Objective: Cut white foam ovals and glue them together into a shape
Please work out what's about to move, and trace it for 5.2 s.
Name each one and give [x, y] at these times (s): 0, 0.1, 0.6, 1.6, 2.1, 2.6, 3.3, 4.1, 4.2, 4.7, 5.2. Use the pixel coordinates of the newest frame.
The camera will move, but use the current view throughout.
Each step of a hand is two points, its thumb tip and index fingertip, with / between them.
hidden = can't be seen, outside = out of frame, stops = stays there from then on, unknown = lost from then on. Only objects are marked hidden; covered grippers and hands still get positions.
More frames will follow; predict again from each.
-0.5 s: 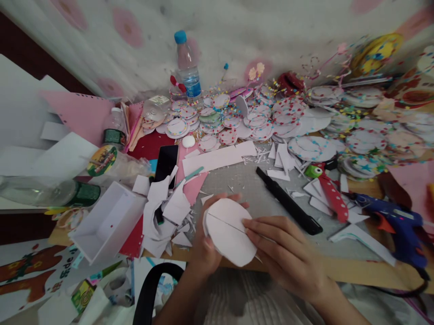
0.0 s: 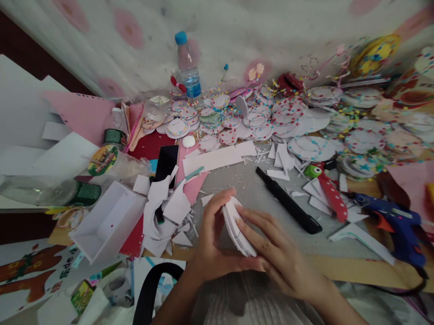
stack of white foam ovals with a seam line: [238, 227] [238, 228] [235, 223] [233, 215] [209, 218] [251, 254] [250, 248] [244, 254] [238, 246] [225, 227] [227, 231]
blue hot glue gun: [395, 218] [395, 218] [395, 218] [395, 218] [418, 228] outside [292, 216] [288, 223] [300, 243] [294, 264] [299, 269]
black utility knife: [290, 201] [290, 201] [290, 201] [290, 201] [290, 201] [290, 201] [276, 190] [283, 191] [279, 188] stops
left hand: [261, 266]/[226, 198] [261, 269]/[226, 198] [255, 260]/[228, 201] [236, 236]/[229, 190] [217, 240]/[204, 194] [257, 292]/[250, 228] [252, 275]/[251, 228] [244, 281]/[246, 233] [238, 267]/[240, 226] [235, 255]/[230, 210] [234, 261]/[238, 214]
right hand: [256, 263]/[238, 224] [256, 264]/[237, 224] [248, 253]/[233, 220] [355, 221]/[355, 202] unknown

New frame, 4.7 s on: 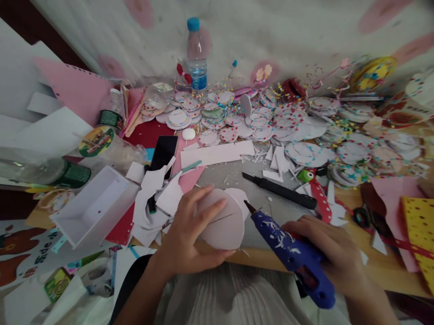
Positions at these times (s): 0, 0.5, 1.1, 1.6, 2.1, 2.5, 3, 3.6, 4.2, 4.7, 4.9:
stack of white foam ovals with a seam line: [220, 219] [221, 224] [208, 213] [237, 238] [242, 228] [242, 229] [243, 230] [246, 237] stops
blue hot glue gun: [293, 252] [290, 258] [325, 242] [297, 205] [280, 201] [285, 201] [272, 198] [273, 197] [263, 197] stops
left hand: [226, 247]/[228, 203] [225, 253]/[234, 207] [180, 210]/[217, 192] [238, 259]/[241, 221] [250, 246]/[245, 214] [250, 247]/[244, 214] [250, 249]/[245, 216] [255, 255]/[248, 223] stops
right hand: [290, 244]/[284, 234] [295, 248]/[286, 236] [292, 233]/[289, 226] [282, 216]/[277, 220] [272, 213]/[281, 229] [273, 212]/[278, 227] [267, 209]/[268, 222] [267, 209]/[269, 222] [259, 207]/[264, 220] stops

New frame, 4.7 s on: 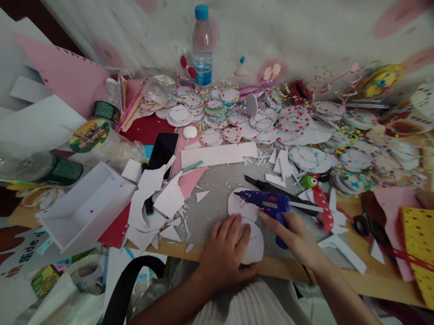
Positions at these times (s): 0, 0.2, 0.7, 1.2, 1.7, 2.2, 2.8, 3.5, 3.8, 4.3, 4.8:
blue hot glue gun: [268, 203] [268, 204] [272, 204] [270, 212] [275, 205] [274, 205] [276, 204] [276, 211] [275, 209] [289, 206] [288, 206]
right hand: [261, 214]/[267, 226] [261, 214]/[268, 227] [263, 216]/[275, 229] [265, 224]/[279, 242] [268, 218]/[279, 231] [267, 216]/[275, 227] [268, 216]/[277, 227] [270, 223]/[289, 243] [268, 221]/[283, 238] [279, 220]/[294, 236] [278, 220]/[289, 233]

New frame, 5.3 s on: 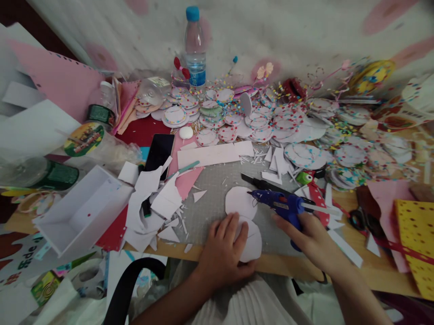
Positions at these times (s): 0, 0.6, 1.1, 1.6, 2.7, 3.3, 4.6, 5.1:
stack of white foam ovals with a seam line: [245, 240] [246, 240] [247, 237] [253, 247] [243, 237] stops
plain white foam oval: [241, 203] [241, 203] [242, 202] [250, 204] [241, 197] stops
blue hot glue gun: [281, 203] [279, 209] [290, 204] [284, 208] [267, 207] [265, 207] [268, 215] [267, 209]
left hand: [255, 258]/[247, 225] [255, 258]/[247, 225] [258, 258]/[246, 224] [263, 277]/[254, 237] [246, 257]/[245, 223] stops
right hand: [272, 217]/[286, 230] [272, 221]/[295, 239] [281, 216]/[280, 220] [275, 220]/[276, 227] [262, 219]/[258, 221] [258, 221]/[262, 227] [263, 227]/[268, 235] [261, 222]/[261, 225]

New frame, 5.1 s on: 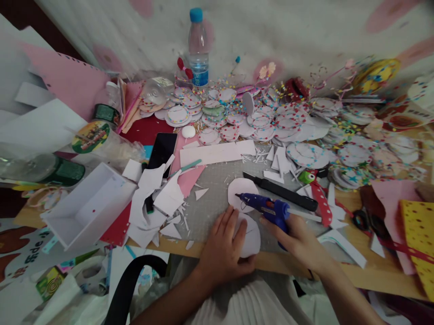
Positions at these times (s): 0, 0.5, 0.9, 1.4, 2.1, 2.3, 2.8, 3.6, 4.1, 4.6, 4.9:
blue hot glue gun: [268, 207] [267, 210] [275, 209] [275, 207] [272, 211] [272, 209] [274, 212] [282, 207] [277, 206] [279, 210] [281, 211]
right hand: [262, 219]/[263, 223] [261, 224]/[260, 222] [266, 221]/[264, 216] [268, 221]/[272, 227] [269, 223]/[268, 224] [268, 220]/[270, 228] [271, 223]/[275, 232] [275, 218]/[277, 224] [270, 218]/[281, 230] [274, 222]/[283, 233] [275, 223]/[287, 235]

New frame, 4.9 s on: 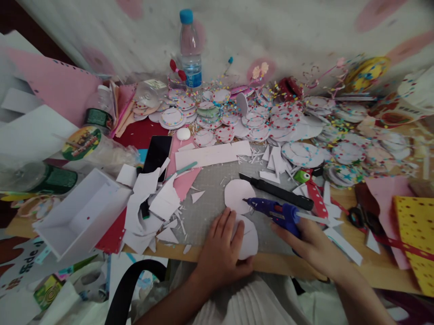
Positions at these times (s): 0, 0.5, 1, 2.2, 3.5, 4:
stack of white foam ovals with a seam line: [242, 237] [242, 237] [242, 237] [242, 238] [235, 238] [231, 205]
blue hot glue gun: [277, 212] [279, 209] [278, 209] [280, 208] [314, 202] [360, 216]
left hand: [248, 255]/[244, 224] [247, 254]/[244, 224] [247, 254]/[244, 224] [247, 253]/[244, 224] [238, 257]/[230, 220] [234, 221]/[226, 184]
right hand: [272, 224]/[284, 236] [272, 223]/[289, 237] [272, 222]/[287, 235] [273, 220]/[287, 233] [315, 207]/[313, 236] [366, 222]/[352, 245]

